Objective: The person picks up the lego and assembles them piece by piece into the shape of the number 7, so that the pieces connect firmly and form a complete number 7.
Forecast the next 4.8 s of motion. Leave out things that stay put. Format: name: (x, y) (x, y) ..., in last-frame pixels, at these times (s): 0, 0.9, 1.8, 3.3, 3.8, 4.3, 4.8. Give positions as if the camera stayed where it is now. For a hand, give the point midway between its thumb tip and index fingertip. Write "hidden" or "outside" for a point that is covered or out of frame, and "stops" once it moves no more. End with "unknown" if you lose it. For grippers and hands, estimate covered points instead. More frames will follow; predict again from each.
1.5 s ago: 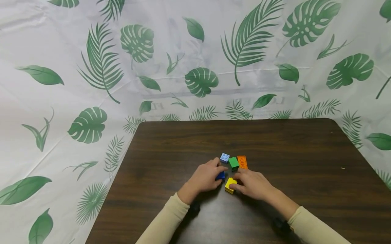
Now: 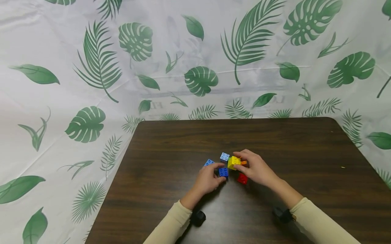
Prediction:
yellow square brick: (234, 163) (225, 168) stops
green square brick: hidden hidden hidden (233, 163) (237, 159) (237, 156) (234, 154)
right hand: (235, 161) (224, 168) (225, 167) (232, 164) (235, 160) (236, 156) (233, 154)

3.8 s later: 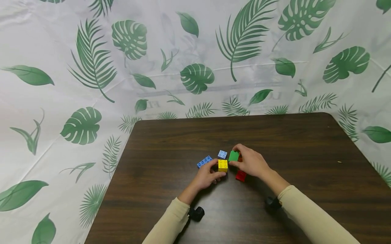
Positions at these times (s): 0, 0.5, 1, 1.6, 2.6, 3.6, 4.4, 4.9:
green square brick: (234, 157) (234, 153) (231, 151) (224, 155) (223, 161) stops
right hand: (233, 158) (233, 154) (230, 152) (225, 155) (223, 160) (222, 161) (244, 154) (243, 163)

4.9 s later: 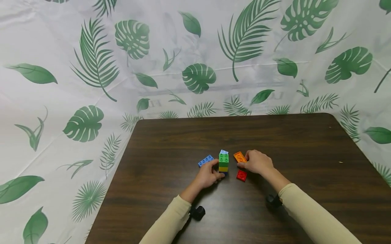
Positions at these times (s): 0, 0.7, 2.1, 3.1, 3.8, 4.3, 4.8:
orange long plate: (241, 158) (239, 151) (221, 152) (220, 155) stops
right hand: (244, 163) (243, 154) (227, 158) (226, 160) (226, 161) (230, 157) (241, 176)

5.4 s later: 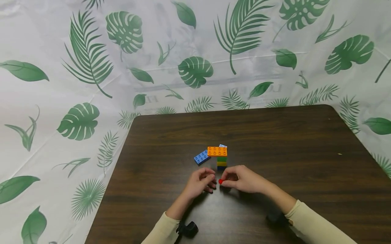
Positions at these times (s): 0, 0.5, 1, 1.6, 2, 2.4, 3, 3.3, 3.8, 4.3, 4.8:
red square plate: (221, 182) (198, 171) (199, 154) (203, 150) (202, 151) (203, 150) (202, 154) stops
blue long plate: (202, 157) (202, 157) (206, 154) (204, 182) (217, 186) (219, 159) (208, 147) stops
left hand: (216, 175) (200, 172) (202, 150) (202, 143) (199, 142) (200, 142) (202, 142) (203, 144) (205, 144) stops
right hand: (223, 183) (208, 179) (200, 173) (210, 182) (217, 187) (219, 162) (207, 149) (206, 148) (208, 147) (210, 144) (211, 145)

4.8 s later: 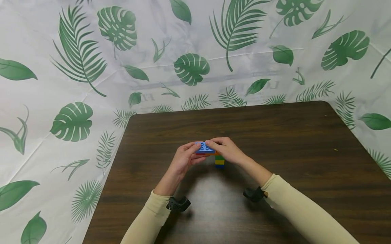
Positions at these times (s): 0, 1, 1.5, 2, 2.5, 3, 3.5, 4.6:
pale blue square plate: hidden (220, 143) (224, 147) (228, 150) (228, 139) (221, 144) (220, 146) (220, 147)
right hand: (208, 144) (221, 140) (225, 151) (230, 152) (230, 141) (222, 148) (221, 151) (221, 151)

